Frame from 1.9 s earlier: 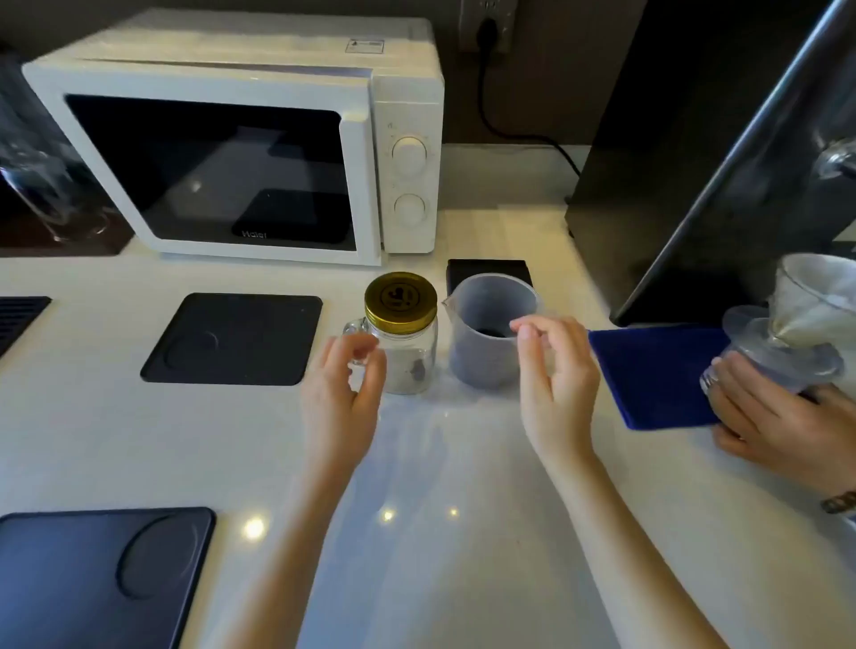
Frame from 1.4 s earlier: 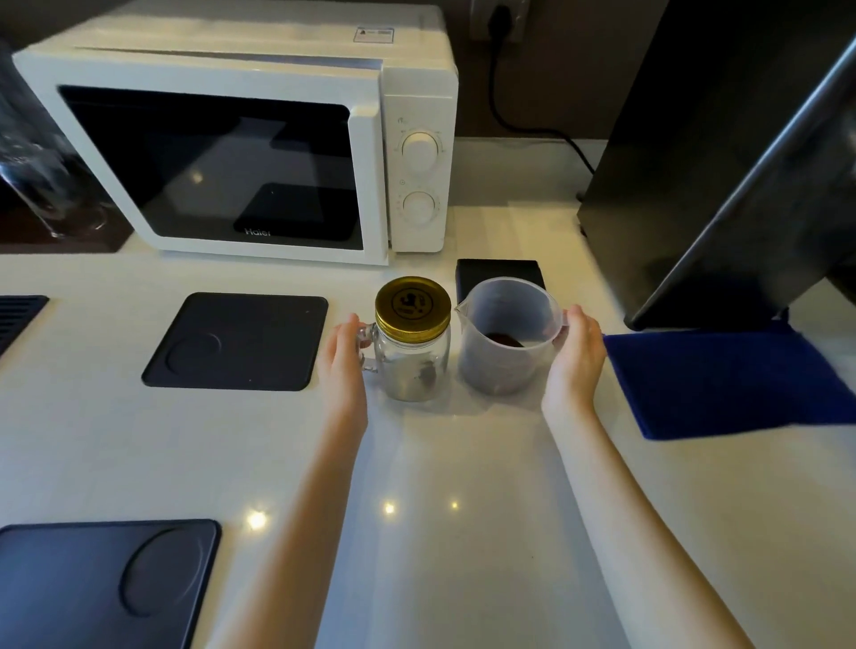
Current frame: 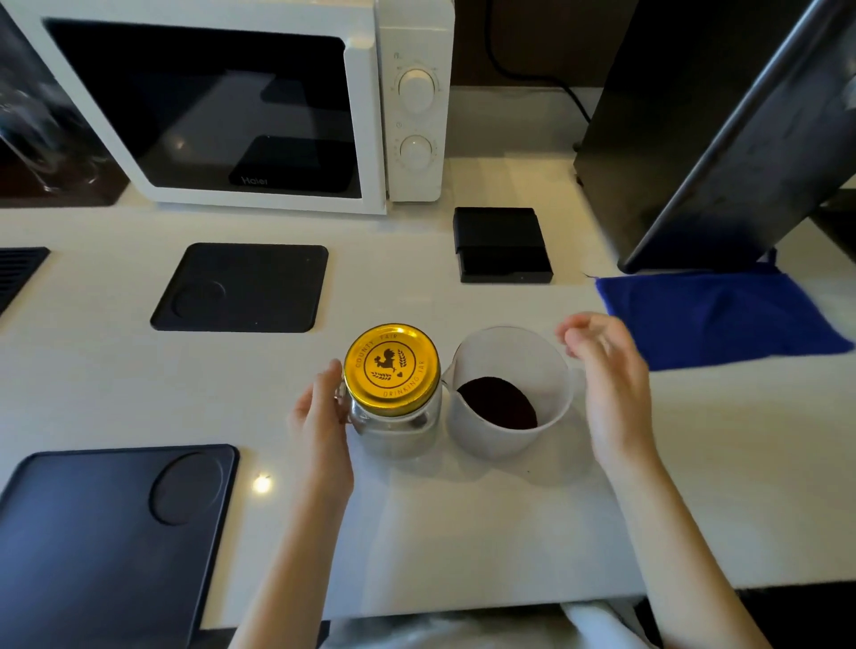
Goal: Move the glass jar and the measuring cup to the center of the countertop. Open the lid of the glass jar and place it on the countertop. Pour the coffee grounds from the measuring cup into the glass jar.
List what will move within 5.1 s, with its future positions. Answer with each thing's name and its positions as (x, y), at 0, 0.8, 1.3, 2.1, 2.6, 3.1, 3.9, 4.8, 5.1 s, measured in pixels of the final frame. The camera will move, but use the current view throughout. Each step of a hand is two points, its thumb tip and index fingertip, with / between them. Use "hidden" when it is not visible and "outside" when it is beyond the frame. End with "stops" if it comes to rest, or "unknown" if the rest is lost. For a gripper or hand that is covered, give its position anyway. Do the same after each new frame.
glass jar with handle: (393, 408) (397, 400) (397, 399) (394, 398) (394, 398) (395, 399) (408, 395) (454, 360) (455, 357)
gold metal jar lid: (392, 367) (425, 279) (442, 331) (443, 332) (443, 332) (443, 332) (443, 332) hidden hidden
translucent plastic measuring cup: (507, 391) (507, 391) (507, 391) (505, 395) (516, 390) (502, 401) (533, 360) (524, 279) (525, 274)
left hand: (333, 363)/(366, 382) (328, 387)/(355, 404) (336, 391)/(360, 410) (337, 393)/(356, 415) (331, 392)/(351, 413) (329, 388)/(355, 410) (360, 362)/(349, 407) (418, 315)/(394, 371) (422, 303)/(401, 360)
right hand: (566, 328)/(561, 326) (403, 310)/(396, 229) (448, 354)/(425, 301) (557, 350)/(552, 386) (564, 342)/(593, 386) (531, 343)/(574, 365) (571, 301)/(604, 344) (506, 216)/(525, 233) (504, 211)/(525, 232)

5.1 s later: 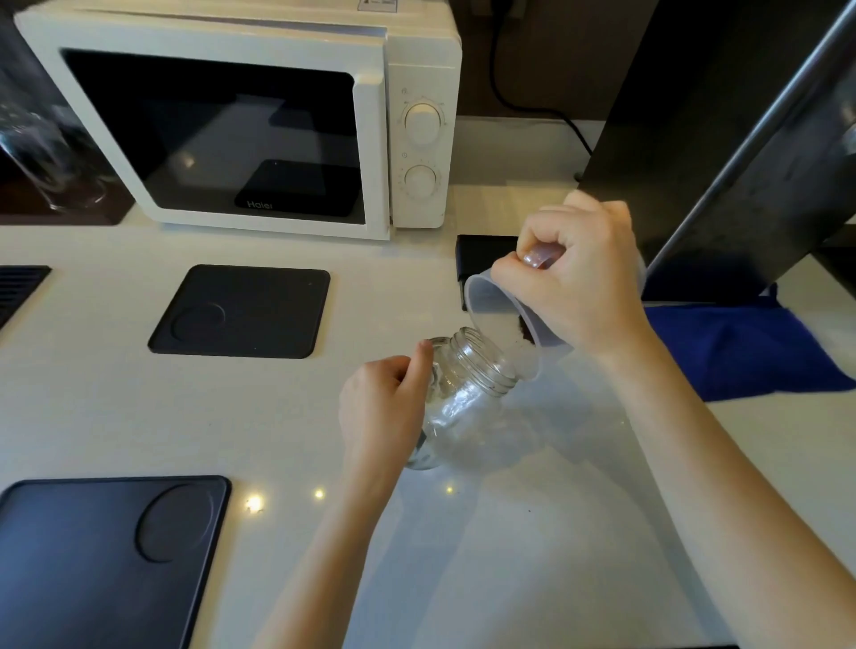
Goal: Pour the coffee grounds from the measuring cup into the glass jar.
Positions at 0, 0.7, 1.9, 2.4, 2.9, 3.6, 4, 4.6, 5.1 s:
translucent plastic measuring cup: (530, 316) (533, 304) stops
right hand: (509, 249)/(530, 270) (490, 242)/(508, 263) stops

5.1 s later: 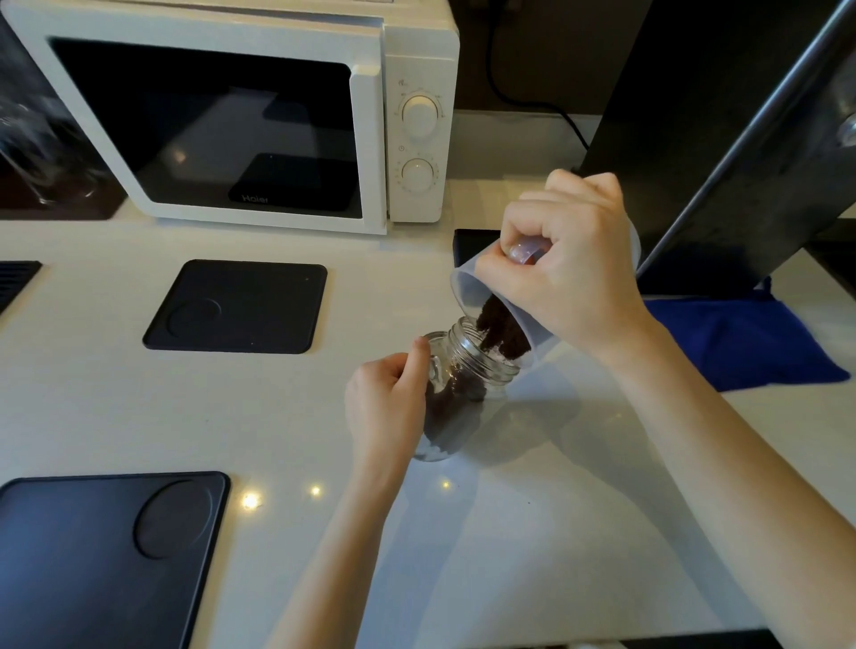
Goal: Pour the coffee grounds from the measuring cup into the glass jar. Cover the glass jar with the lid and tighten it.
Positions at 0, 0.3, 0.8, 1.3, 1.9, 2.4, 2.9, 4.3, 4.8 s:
glass jar with handle: (460, 388) (462, 389) (466, 389) (468, 389) (469, 389) (471, 389) (460, 397) (432, 411) (434, 408)
translucent plastic measuring cup: (535, 292) (537, 290) (539, 287) (537, 283) (541, 278) (543, 277) (529, 299) (543, 396) (543, 396)
left hand: (421, 337)/(405, 396) (422, 339)/(405, 395) (424, 341)/(410, 398) (427, 340)/(409, 394) (432, 337)/(423, 406) (439, 334)/(440, 407) (413, 350)/(402, 412) (372, 405)/(397, 396) (366, 424)/(386, 385)
right hand: (492, 229)/(514, 256) (488, 237)/(512, 259) (492, 232)/(518, 255) (487, 235)/(513, 264) (483, 252)/(508, 277) (488, 245)/(514, 276) (549, 232)/(571, 259) (496, 359)/(468, 314) (465, 370)/(432, 323)

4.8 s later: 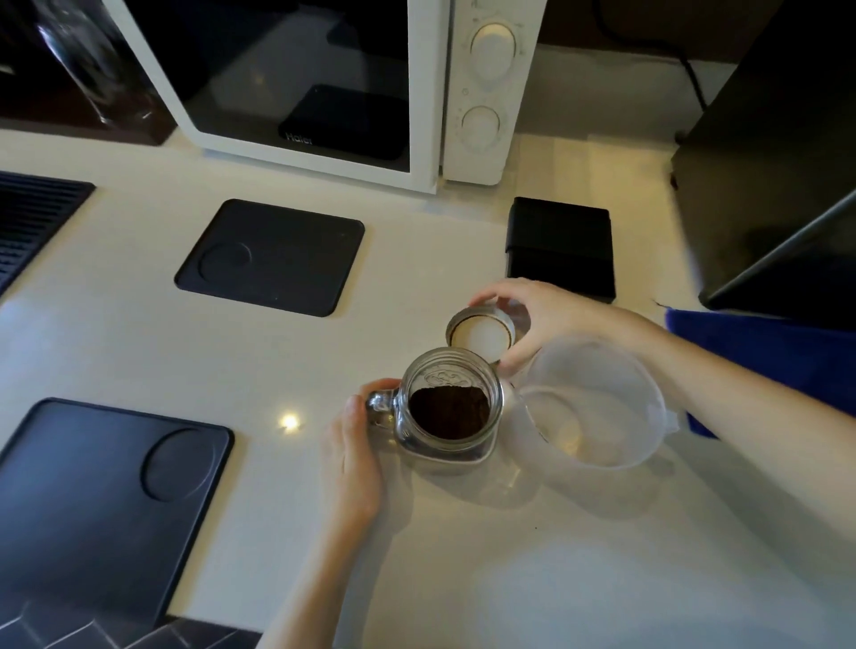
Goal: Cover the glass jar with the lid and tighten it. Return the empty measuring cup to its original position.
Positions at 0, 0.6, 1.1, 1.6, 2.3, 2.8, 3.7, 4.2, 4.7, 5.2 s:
glass jar with handle: (448, 408) (448, 414) (434, 424) (433, 432) (435, 434) (441, 427) (459, 314) (465, 288) stops
gold metal jar lid: (480, 335) (531, 326) (444, 391) (447, 399) (446, 402) (453, 396) (469, 259) (476, 231) stops
left hand: (373, 410)/(398, 375) (406, 419)/(401, 367) (462, 470)/(410, 377) (460, 473)/(406, 382) (458, 474)/(407, 385) (463, 475)/(412, 395) (476, 334)/(434, 271) (478, 302)/(418, 223) (447, 374)/(445, 353) (450, 398)/(458, 372)
right hand: (495, 365)/(467, 306) (534, 392)/(497, 274) (444, 448)/(398, 326) (426, 450)/(408, 336) (407, 458)/(454, 337) (435, 470)/(422, 333) (435, 303)/(460, 224) (446, 275)/(468, 193) (635, 300)/(633, 299) (656, 397)/(671, 447)

